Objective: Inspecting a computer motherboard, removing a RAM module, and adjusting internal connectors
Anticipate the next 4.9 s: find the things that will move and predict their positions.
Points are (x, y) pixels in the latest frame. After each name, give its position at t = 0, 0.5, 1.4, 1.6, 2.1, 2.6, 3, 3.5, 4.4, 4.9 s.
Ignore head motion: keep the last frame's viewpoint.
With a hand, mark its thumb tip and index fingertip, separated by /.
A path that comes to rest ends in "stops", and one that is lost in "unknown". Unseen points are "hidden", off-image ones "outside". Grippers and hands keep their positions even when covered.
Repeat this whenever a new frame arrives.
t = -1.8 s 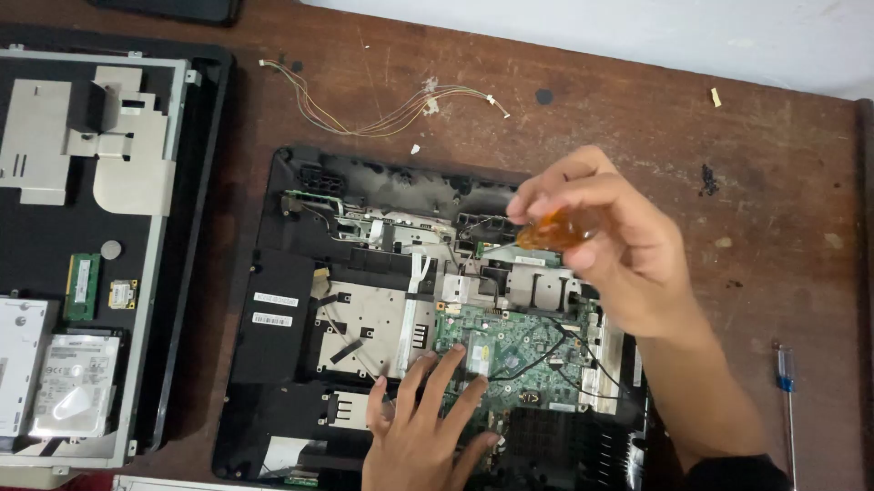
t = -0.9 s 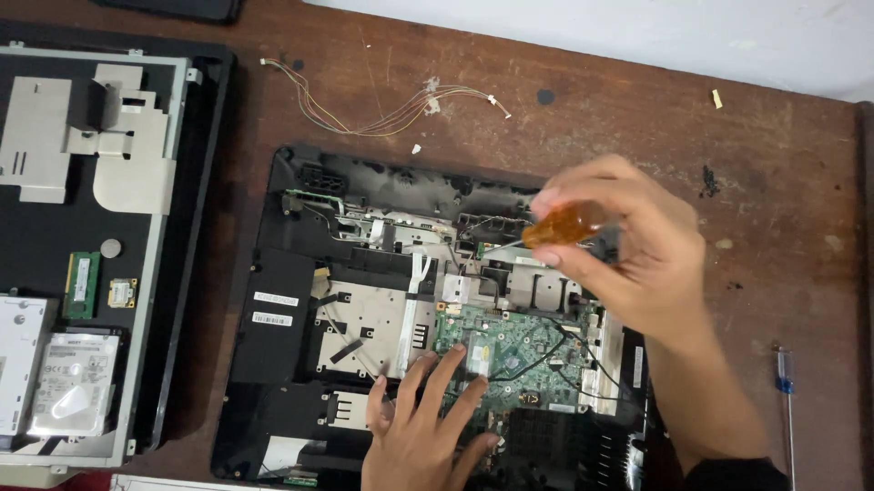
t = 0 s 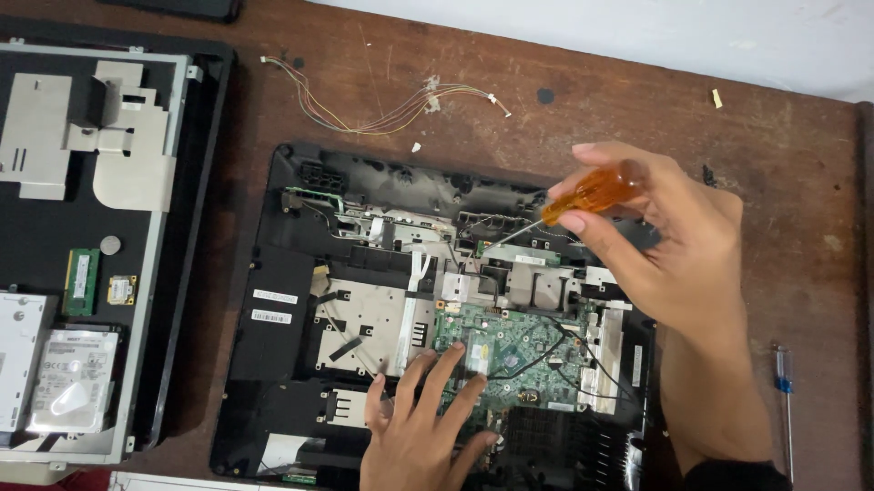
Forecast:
orange-handled screwdriver: (576, 200) (630, 200) (728, 230) (774, 210) (729, 170) (714, 168) (705, 170) (692, 177) (678, 244) (689, 255)
tiny screw: hidden (496, 267) (523, 373) hidden hidden hidden hidden hidden hidden hidden
left hand: (498, 429)/(484, 385) (500, 431)/(485, 383) (516, 380)/(512, 369) (503, 375)/(500, 364) (493, 380)/(489, 376) stops
right hand: (565, 210)/(583, 156) (627, 206)/(649, 156) (745, 225)/(796, 160) (776, 217)/(867, 140) (701, 169)/(746, 143) (683, 173)/(726, 138) (673, 172)/(713, 143) (659, 189)/(702, 152) (665, 262)/(659, 214) (714, 283)/(697, 231)

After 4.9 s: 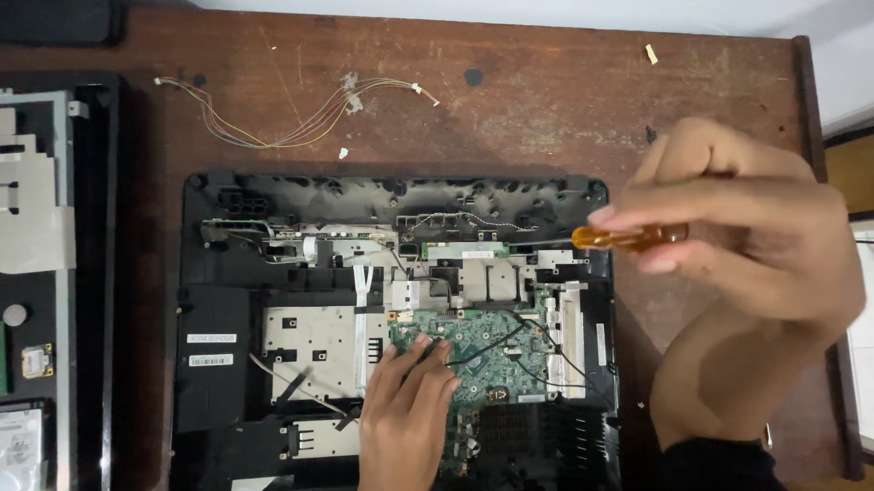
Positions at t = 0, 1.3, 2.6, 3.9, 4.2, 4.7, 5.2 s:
orange-handled screwdriver: (612, 239) (608, 189) (594, 236) (635, 217) (636, 222) (619, 211) (627, 249)
right hand: (641, 264)/(615, 213) (649, 182)/(603, 153) (712, 214)/(665, 223) (688, 187)/(634, 214) (739, 241)/(638, 208) (657, 149)/(598, 205) (647, 244)/(595, 280)

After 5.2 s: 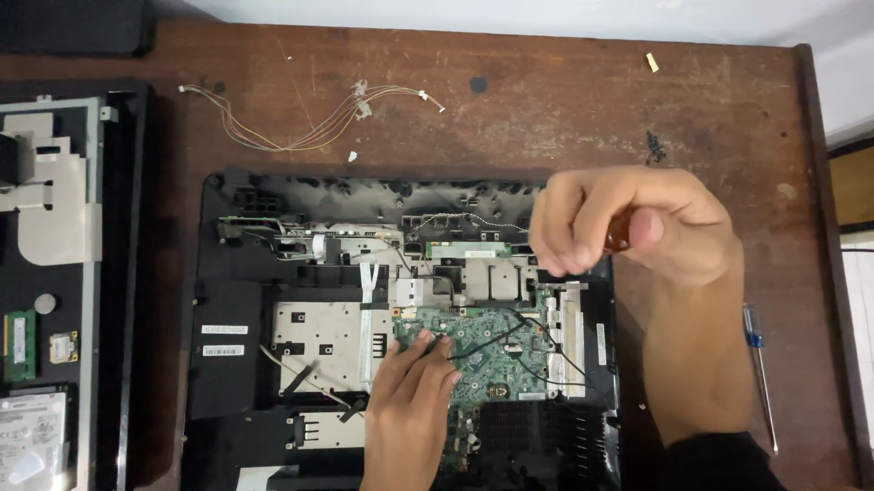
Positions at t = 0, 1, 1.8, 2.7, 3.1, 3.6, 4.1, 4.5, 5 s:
orange-handled screwdriver: (616, 235) (605, 226) (614, 217) (620, 218) (631, 210) (638, 210) (657, 193) (626, 213) (638, 211)
right hand: (633, 229)/(587, 266) (663, 191)/(584, 214) (689, 196)/(587, 227) (666, 205)/(620, 212) (722, 219)/(629, 206) (684, 163)/(621, 233) (673, 162)/(631, 220) (678, 232)/(635, 208) (786, 176)/(633, 198)

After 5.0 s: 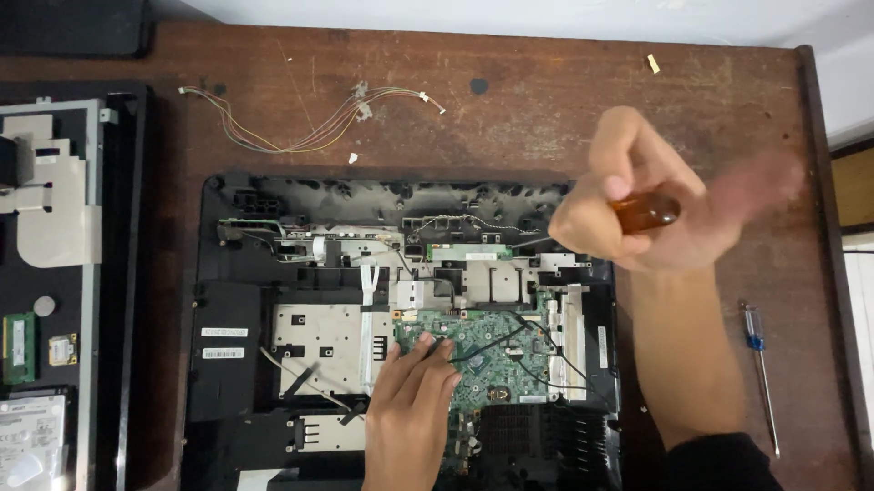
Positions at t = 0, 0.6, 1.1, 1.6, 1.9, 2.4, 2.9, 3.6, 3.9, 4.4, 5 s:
orange-handled screwdriver: (630, 215) (640, 198) (630, 204) (626, 212) (627, 215) (614, 206) (605, 200) (609, 220) (612, 220) (624, 205) (598, 199)
right hand: (770, 184)/(625, 203) (732, 204)/(640, 193) (659, 169)/(608, 198) (656, 185)/(591, 220) (622, 234)/(628, 205) (658, 153)/(597, 192) (646, 180)/(568, 199) (641, 200)/(583, 231) (633, 230)/(608, 221) (729, 218)/(613, 203) (641, 170)/(578, 199)

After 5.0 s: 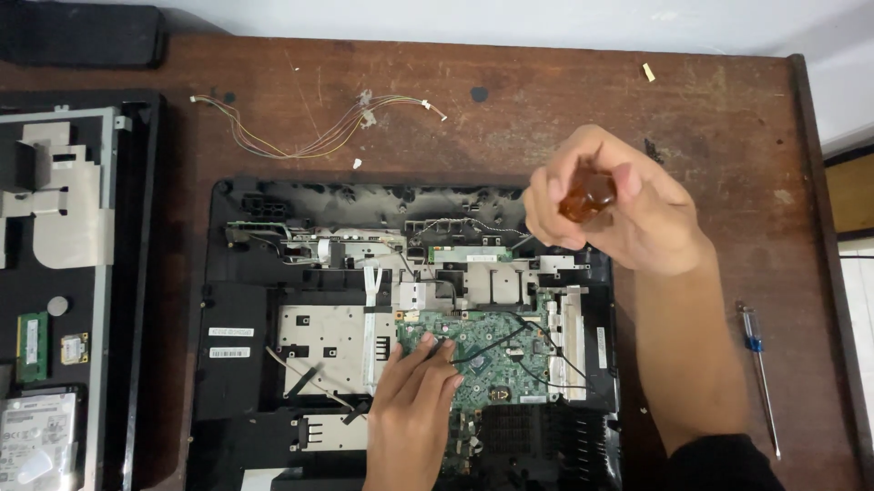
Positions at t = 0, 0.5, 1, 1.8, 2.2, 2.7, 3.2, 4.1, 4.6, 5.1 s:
orange-handled screwdriver: (580, 200) (583, 192) (592, 179) (596, 173) (605, 169) (630, 163) (767, 225) outside outside outside
tiny screw: hidden hidden hidden hidden (515, 252) (517, 256) (491, 348) outside hidden hidden
left hand: (463, 382)/(454, 379) (462, 383)/(453, 380) (462, 383)/(452, 380) (460, 383)/(452, 381) (461, 384)/(453, 381) (459, 384)/(455, 378) (452, 400)/(447, 387) outside outside (674, 371)/(668, 370)
right hand: (618, 174)/(562, 202) (620, 179)/(559, 207) (638, 162)/(570, 192) (647, 152)/(572, 181) (654, 149)/(580, 176) (700, 129)/(611, 168) outside/(785, 209) outside outside outside

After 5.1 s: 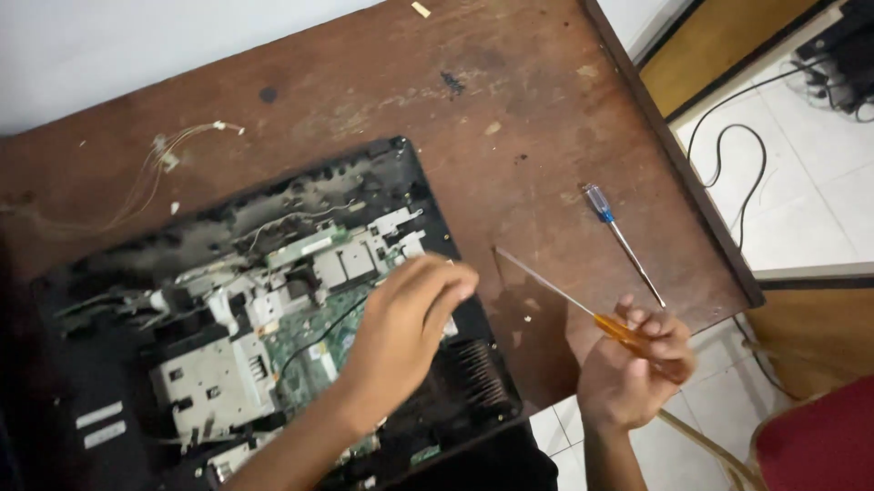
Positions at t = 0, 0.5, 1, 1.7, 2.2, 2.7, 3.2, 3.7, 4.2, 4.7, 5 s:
orange-handled screwdriver: (605, 323) (553, 287) (549, 281) (544, 276) (535, 274) (498, 236) stops
narrow green circuit board: (306, 247) (306, 247) (306, 247) (306, 247) (306, 247) (306, 247) (306, 247) (303, 242) (293, 182) (341, 233) (287, 288)
left hand: (465, 283)/(471, 285) (499, 147)/(511, 147) (495, 150)/(515, 152) (480, 115)/(471, 120) (184, 197)/(206, 185) (331, 417)/(295, 367) (356, 419)/(317, 376) (360, 414)/(324, 371) (358, 417)/(324, 374) (355, 420)/(319, 375) (352, 425)/(311, 381)
right hand: (637, 361)/(652, 354) (567, 330)/(580, 321) (556, 326)/(583, 315) (555, 307)/(572, 293) (588, 305)/(581, 313) (573, 315)/(570, 310) (341, 262)/(323, 237) (334, 236)/(315, 231) (310, 209)/(297, 178) (356, 269)/(337, 226) (304, 304)/(295, 285)

